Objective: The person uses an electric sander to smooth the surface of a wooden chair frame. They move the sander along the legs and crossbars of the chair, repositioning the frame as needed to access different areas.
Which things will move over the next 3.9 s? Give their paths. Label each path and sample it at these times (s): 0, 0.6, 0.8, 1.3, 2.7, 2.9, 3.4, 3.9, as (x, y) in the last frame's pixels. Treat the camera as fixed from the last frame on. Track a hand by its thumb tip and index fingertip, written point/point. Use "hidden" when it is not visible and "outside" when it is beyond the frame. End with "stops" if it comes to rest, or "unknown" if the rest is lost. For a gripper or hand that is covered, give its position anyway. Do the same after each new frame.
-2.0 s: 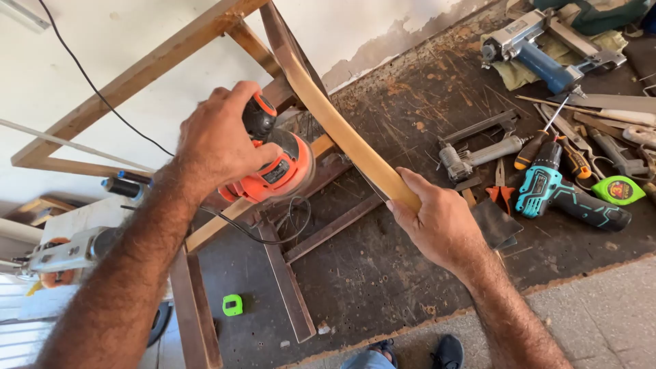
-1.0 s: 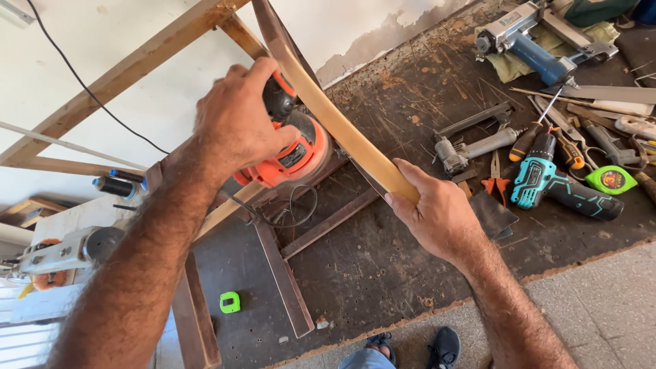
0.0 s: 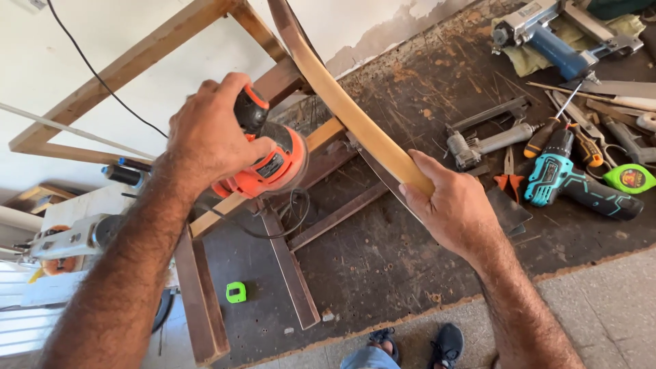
orange and black electric sander: (262, 147) (263, 144) (271, 135) (275, 143) (270, 140) (268, 143) (259, 169) (253, 152)
wooden chair frame: (285, 179) (285, 181) (287, 178) (285, 182) (286, 178) (292, 171) (272, 188) (272, 188)
left hand: (270, 146)/(249, 94) (273, 145)/(254, 93) (276, 133)/(260, 78) (284, 143)/(265, 88) (279, 140)/(259, 83) (279, 144)/(265, 91) (278, 140)/(290, 105) (262, 142)/(222, 107)
right hand: (406, 188)/(413, 155) (408, 186)/(413, 151) (407, 189)/(414, 153) (408, 187)/(415, 150) (408, 187)/(417, 151) (407, 188)/(407, 161) (245, 166)/(165, 63) (270, 170)/(181, 78)

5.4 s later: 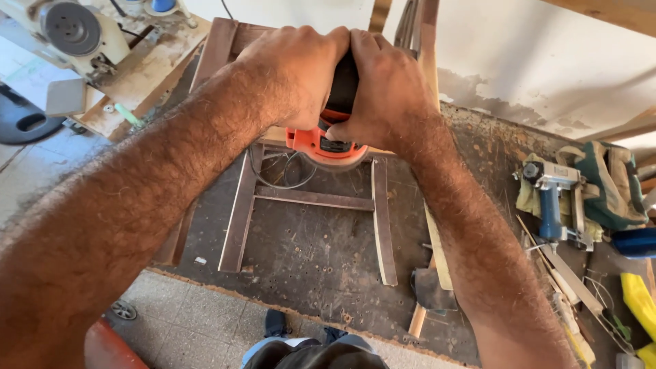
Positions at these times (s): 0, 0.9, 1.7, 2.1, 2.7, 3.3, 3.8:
orange and black electric sander: (334, 118) (329, 121) (351, 121) (318, 120) (297, 119) (315, 119) (280, 120)
left hand: (308, 117)/(335, 52) (309, 126)/(337, 55) (326, 117)/(355, 58) (291, 119)/(318, 58) (274, 109)/(299, 55) (290, 112)/(314, 54) (255, 109)/(275, 55)
right hand: (331, 127)/(350, 45) (318, 126)/(343, 53) (343, 127)/(372, 51) (309, 130)/(334, 49) (291, 125)/(307, 42) (309, 129)/(329, 45) (276, 133)/(288, 43)

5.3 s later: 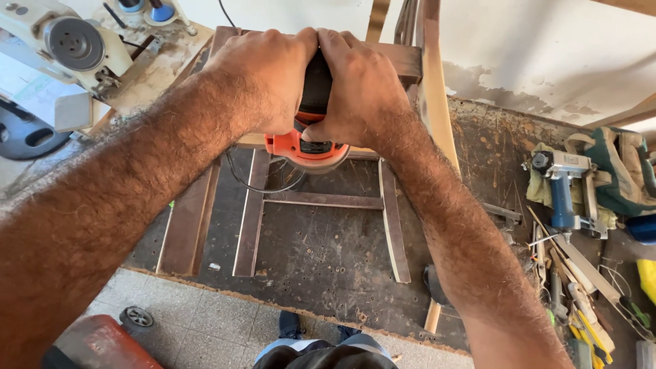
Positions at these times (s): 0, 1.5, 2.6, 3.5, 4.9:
orange and black electric sander: (310, 119) (319, 118) (264, 116) (272, 121) (374, 122)
left hand: (284, 117)/(302, 56) (295, 119)/(310, 55) (239, 122)/(249, 50) (245, 114)/(255, 57) (369, 124)/(377, 57)
right hand: (304, 130)/(317, 43) (314, 127)/(327, 44) (260, 126)/(263, 41) (273, 132)/(273, 41) (379, 138)/(375, 53)

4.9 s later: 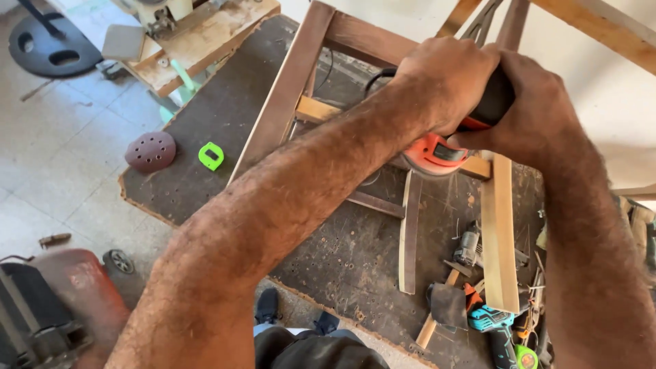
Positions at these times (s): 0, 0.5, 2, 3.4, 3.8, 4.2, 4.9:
orange and black electric sander: (459, 128) (401, 121) (408, 162) (526, 147) (476, 128) (402, 119) (397, 93)
left hand: (453, 129)/(482, 67) (393, 116)/(408, 52) (407, 184)/(406, 147) (497, 176)/(494, 116) (517, 184)/(483, 124) (427, 282)/(411, 224) (259, 192)/(239, 132)
right hand: (461, 144)/(484, 63) (392, 127)/(416, 46) (418, 175)/(423, 142) (521, 176)/(541, 95) (465, 92)/(483, 56) (391, 111)/(392, 48) (389, 74)/(397, 32)

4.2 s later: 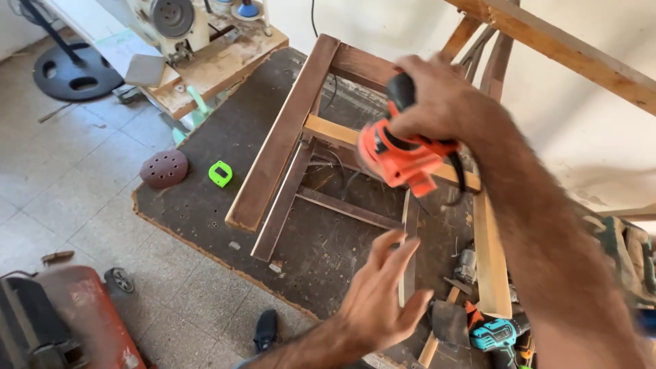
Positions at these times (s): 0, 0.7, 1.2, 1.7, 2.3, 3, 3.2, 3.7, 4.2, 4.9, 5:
orange and black electric sander: (405, 141) (400, 120) (453, 126) (421, 110) (368, 91) (401, 109) (427, 116) (478, 133) (417, 115) (304, 98) (289, 92)
wooden chair frame: (384, 156) (387, 162) (391, 161) (396, 162) (397, 162) (394, 163) stops
left hand: (430, 291)/(414, 237) (272, 207)/(256, 151) (277, 198)/(255, 153) (278, 199)/(257, 153) (278, 197)/(258, 154) (279, 197)/(257, 155) (280, 196)/(256, 154) (281, 194)/(255, 153) (279, 193)/(250, 155) (278, 203)/(248, 164) (278, 208)/(247, 165)
right hand: (396, 134)/(396, 81) (393, 103)/(400, 68) (446, 103)/(452, 90) (409, 90)/(400, 79) (358, 72)/(348, 63) (394, 88)/(380, 74) (422, 98)/(406, 82) (475, 116)/(456, 99) (417, 99)/(403, 77) (296, 97)/(299, 44) (281, 88)/(287, 38)

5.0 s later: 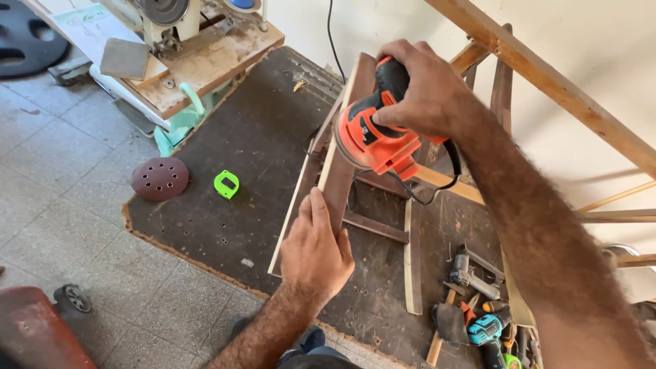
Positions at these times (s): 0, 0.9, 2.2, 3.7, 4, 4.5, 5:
orange and black electric sander: (381, 123) (378, 57) (380, 31) (372, 38) (372, 36) (376, 47) (383, 49)
wooden chair frame: (418, 176) (410, 164) (391, 152) (380, 148) (380, 147) (382, 130) (382, 130)
left hand: (346, 232)/(312, 188) (345, 232)/(316, 184) (325, 250)/(328, 197) (313, 250)/(320, 185) (314, 244)/(319, 182) (304, 118)/(307, 73) (402, 52)/(391, 33)
right hand: (379, 121)/(380, 68) (375, 44)/(381, 4) (375, 13)/outside (371, 16)/outside (370, 16)/outside (371, 28)/outside (377, 10)/outside

